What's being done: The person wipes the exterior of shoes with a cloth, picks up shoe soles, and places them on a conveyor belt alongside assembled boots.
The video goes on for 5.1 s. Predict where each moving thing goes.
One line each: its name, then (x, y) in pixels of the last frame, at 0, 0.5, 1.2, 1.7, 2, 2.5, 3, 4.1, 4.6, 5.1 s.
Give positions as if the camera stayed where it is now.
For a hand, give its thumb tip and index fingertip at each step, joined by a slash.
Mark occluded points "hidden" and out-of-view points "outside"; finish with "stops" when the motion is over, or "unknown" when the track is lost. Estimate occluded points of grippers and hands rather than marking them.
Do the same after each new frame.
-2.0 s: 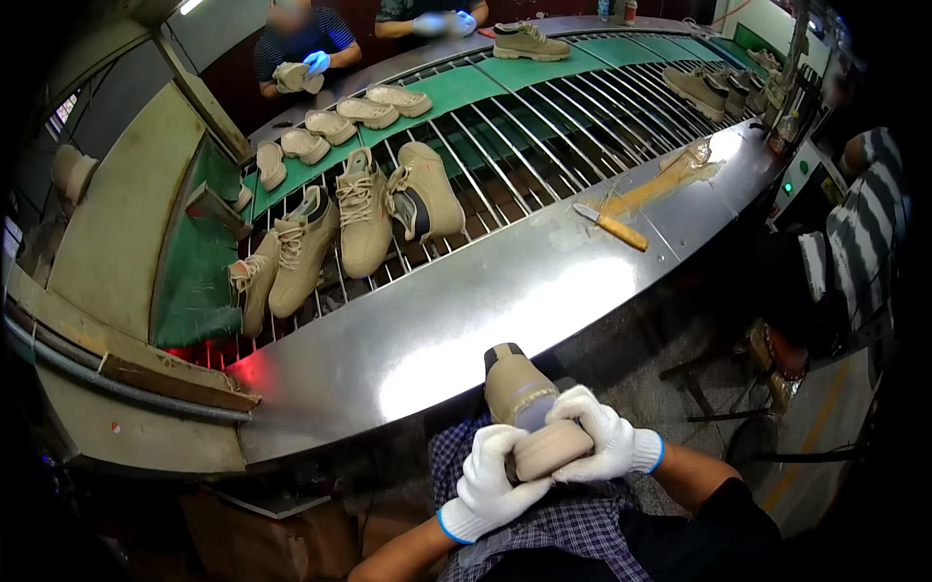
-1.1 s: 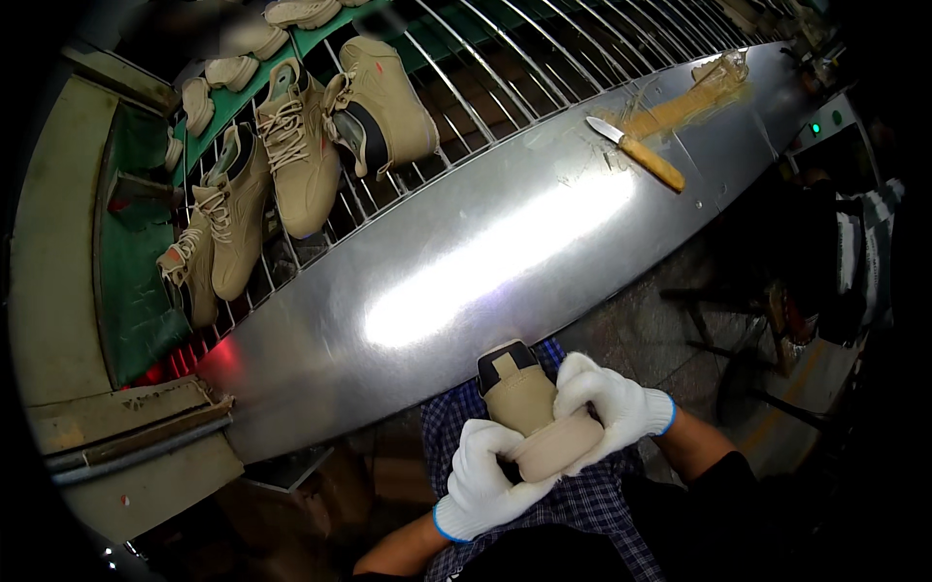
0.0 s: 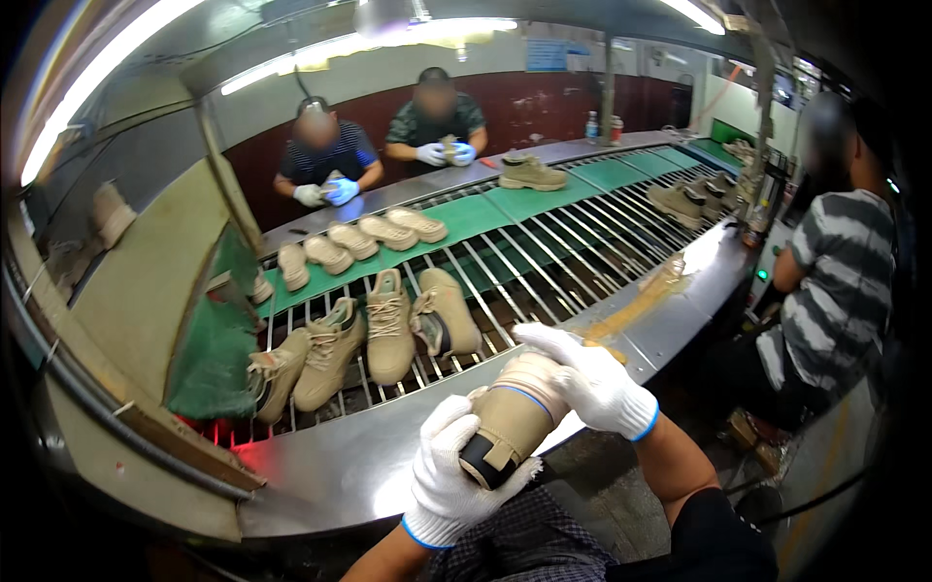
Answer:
tan boot with sole: (517, 415) (519, 418) (450, 383) (389, 461) (405, 462) (419, 436) (419, 449) (417, 454) (431, 447) (421, 438)
knife with yellow handle: (612, 354) (612, 354) (612, 354) (594, 346) (513, 380) (483, 396) (449, 411) (496, 413) (429, 439) (410, 447)
left hand: (541, 461)/(478, 417) (556, 458)/(502, 413) (456, 379)/(403, 352) (347, 493)/(330, 497) (403, 512)/(361, 500) (421, 493)/(377, 438) (421, 497)/(374, 445) (385, 502)/(346, 457) (422, 469)/(402, 428) (416, 466)/(392, 428)
right hand: (549, 371)/(530, 333) (540, 373)/(536, 358) (455, 315)/(453, 282) (616, 362)/(605, 343) (536, 387)/(526, 369) (422, 494)/(397, 476) (476, 429)/(459, 399) (501, 426)/(504, 412) (450, 450)/(474, 440) (435, 469)/(457, 455)

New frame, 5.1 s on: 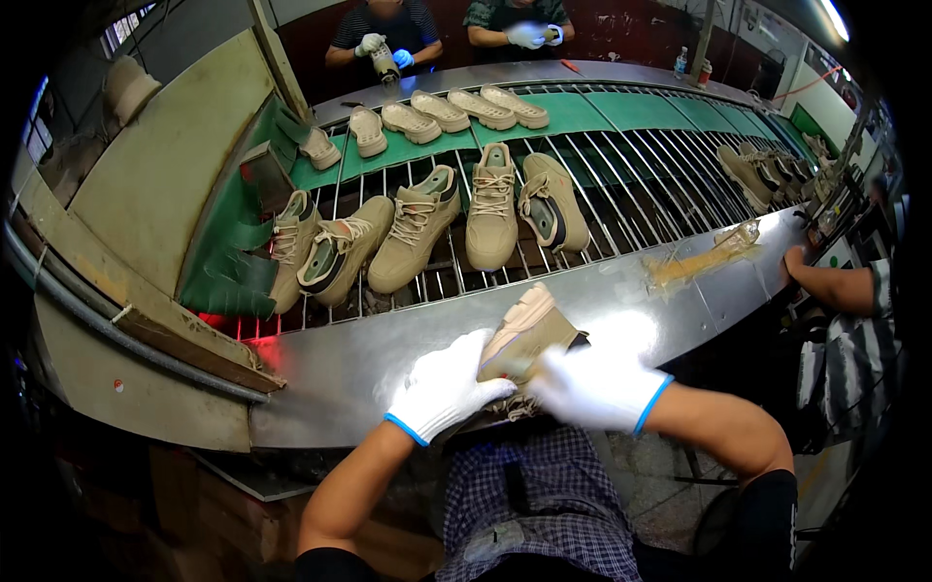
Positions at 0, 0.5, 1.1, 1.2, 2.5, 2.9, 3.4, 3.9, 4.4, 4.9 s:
tan boot with sole: (521, 349) (519, 339) (512, 332) (513, 335) (496, 368) (481, 386) (469, 464) (471, 459) (449, 460) (544, 316)
knife with yellow handle: (530, 365) (507, 374) (492, 381) (490, 381) (581, 313) (656, 300) stops
left hand: (512, 383)/(487, 332) (502, 380)/(471, 331) (491, 379)/(466, 330) (489, 380)/(466, 331) (460, 416)/(459, 371) (427, 418)/(378, 377) (458, 365)/(463, 363) (444, 346)/(466, 354) (382, 362)/(410, 362) (395, 347)/(388, 333)
right hand: (539, 391)/(563, 378) (512, 388)/(538, 381) (520, 390)/(536, 380) (511, 403)/(527, 392) (586, 329)/(600, 320) (562, 304)/(564, 290) (509, 478)/(508, 457) (465, 380)/(456, 358) (470, 477)/(469, 427) (606, 350)/(559, 338)

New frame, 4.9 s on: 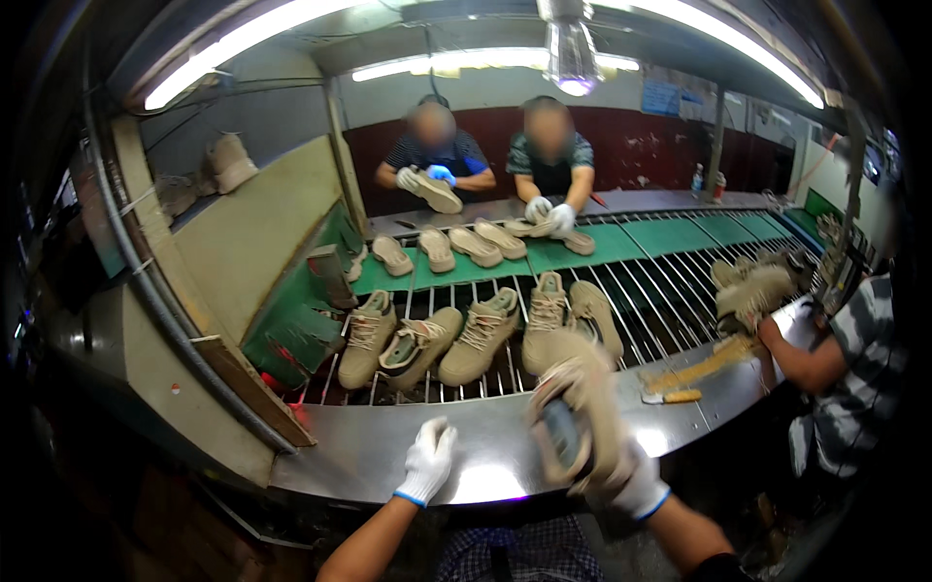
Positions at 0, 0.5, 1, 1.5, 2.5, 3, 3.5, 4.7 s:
tan boot with sole: (577, 415) (660, 300) stops
beige rubber sole: (475, 246) (475, 246) (475, 246) (475, 246) (483, 265) (480, 220) (404, 279) (319, 434)
beige rubber sole: (499, 240) (499, 240) (499, 240) (499, 240) (499, 240) (498, 226) (438, 296) (305, 408)
left hand: (449, 431)/(442, 420) (417, 448)/(408, 441) (415, 455)/(404, 447) (456, 317)/(452, 299) (501, 250)/(501, 245) (509, 231)/(496, 222) (430, 351)/(420, 327) (310, 522)/(412, 514)
right hand: (627, 432)/(589, 428) (539, 426)/(539, 419) (463, 400)/(461, 396) (481, 387)/(478, 387) (481, 403)/(477, 407) (457, 410)/(455, 406) (476, 387)/(474, 383) (509, 329)/(515, 303)

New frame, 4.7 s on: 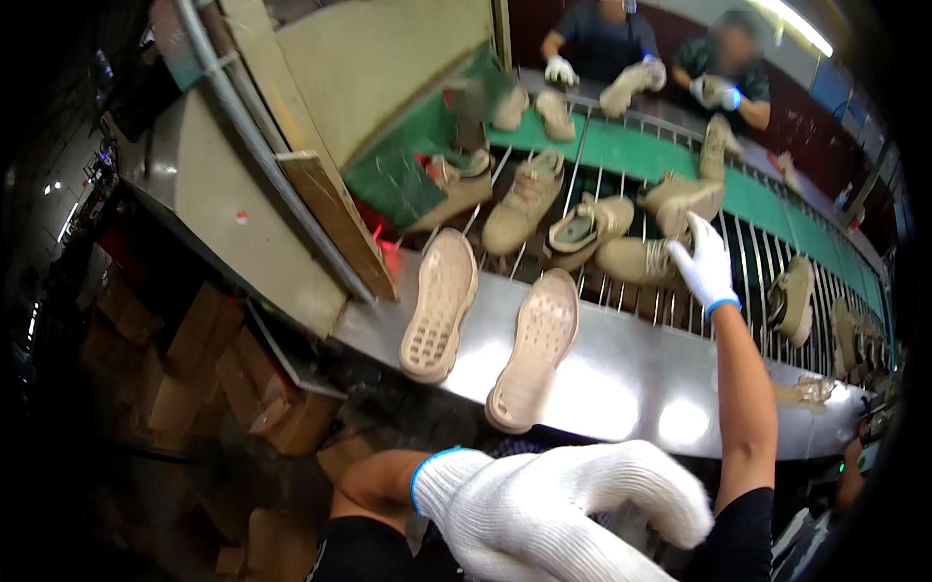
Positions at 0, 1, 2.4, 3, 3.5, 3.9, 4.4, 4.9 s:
beige rubber sole: (534, 349) (535, 332) (566, 387) (632, 455) (648, 454) (651, 453) (662, 450) (607, 440)
tan laced boot upper: (641, 260) (676, 309) (631, 464) (590, 512) (573, 514) (574, 512) (596, 508) (539, 492)
left hand: outside/(682, 554) (528, 420)/(538, 391) (580, 318)/(592, 303) (606, 447)/(627, 427) (599, 452)/(620, 439) (602, 448)/(620, 434) (612, 484)/(633, 437) (548, 398)/(551, 379)
right hand: (673, 250)/(687, 225) (660, 330)/(678, 291) (675, 453)/(618, 439) (619, 505)/(579, 487) (613, 500)/(577, 488) (615, 496)/(576, 484) (619, 485)/(576, 478) (571, 497)/(578, 465)

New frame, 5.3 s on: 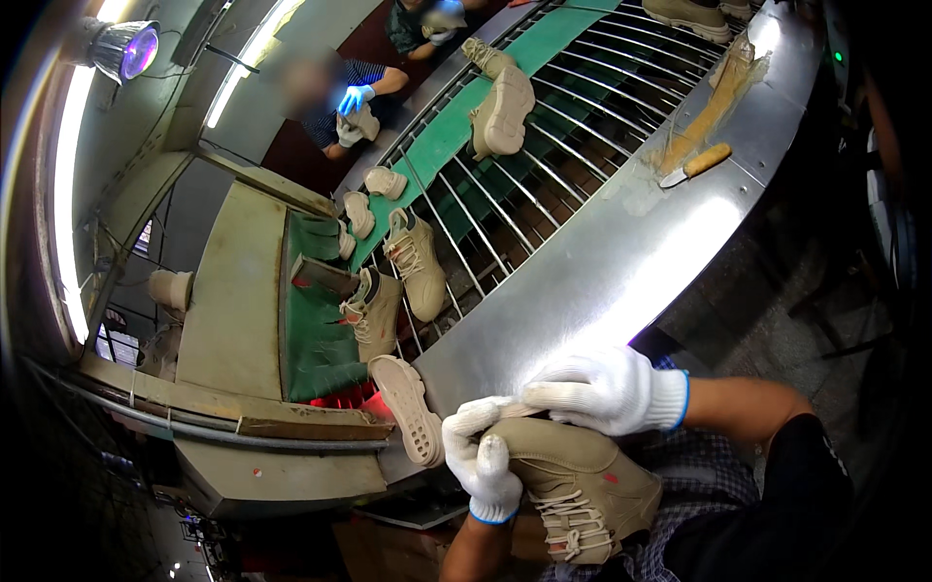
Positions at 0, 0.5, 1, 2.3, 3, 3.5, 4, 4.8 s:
beige rubber sole: (527, 407) (528, 407) (544, 409) (506, 440) (610, 398) (563, 386) (584, 371) (590, 405)
tan laced boot upper: (580, 485) (580, 480) (576, 485) (554, 506) (652, 436) (596, 474) (612, 471) (612, 467)
left hand: (497, 438)/(491, 410) (497, 414)/(499, 399) (478, 423)/(490, 405) (446, 437)/(482, 423) (600, 461)/(569, 424) (563, 400)/(545, 374) (580, 386)/(574, 375) (581, 440)/(577, 392)
right hand: (554, 410)/(528, 391) (549, 420)/(524, 398) (594, 413)/(560, 377) (524, 494)/(491, 403) (654, 319)/(635, 273) (587, 405)/(569, 331) (614, 400)/(589, 356) (620, 400)/(599, 358)

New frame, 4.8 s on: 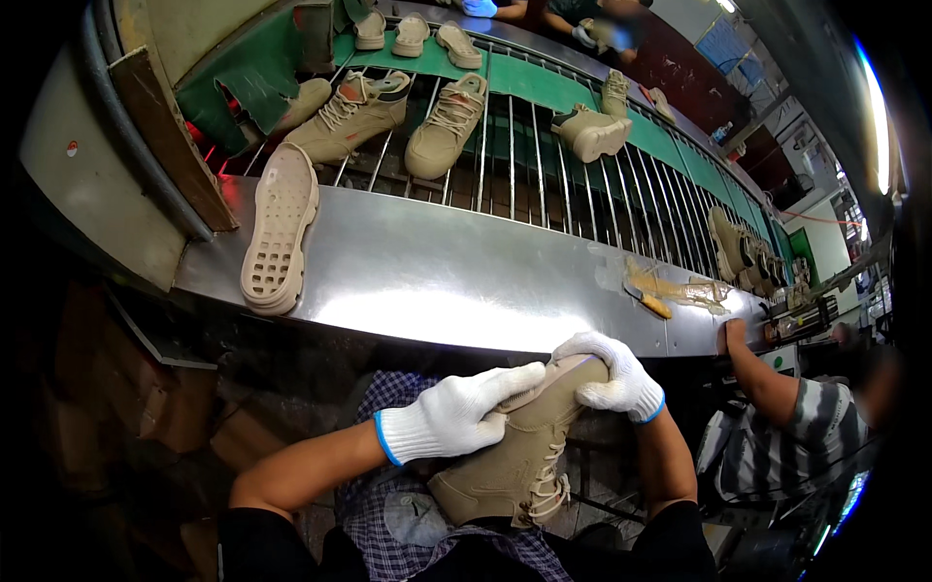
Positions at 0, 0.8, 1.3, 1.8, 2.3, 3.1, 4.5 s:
beige rubber sole: (532, 387) (461, 418) (474, 362) (474, 418) (483, 503) (513, 429) (484, 275)
tan laced boot upper: (517, 454) (498, 447) (495, 425) (476, 360) (504, 398) (501, 374) (476, 316)
left hand: (497, 412)/(534, 369) (546, 345)/(537, 331) (410, 356)/(430, 373) (484, 270)/(497, 318) (460, 520)/(486, 469) (494, 458)/(494, 406) (437, 347)/(396, 325)
right hand: (570, 401)/(557, 355) (534, 365)/(567, 276) (550, 430)/(585, 336) (469, 471)/(484, 394) (473, 522)/(495, 476) (510, 458)/(531, 397) (653, 327)/(662, 310)

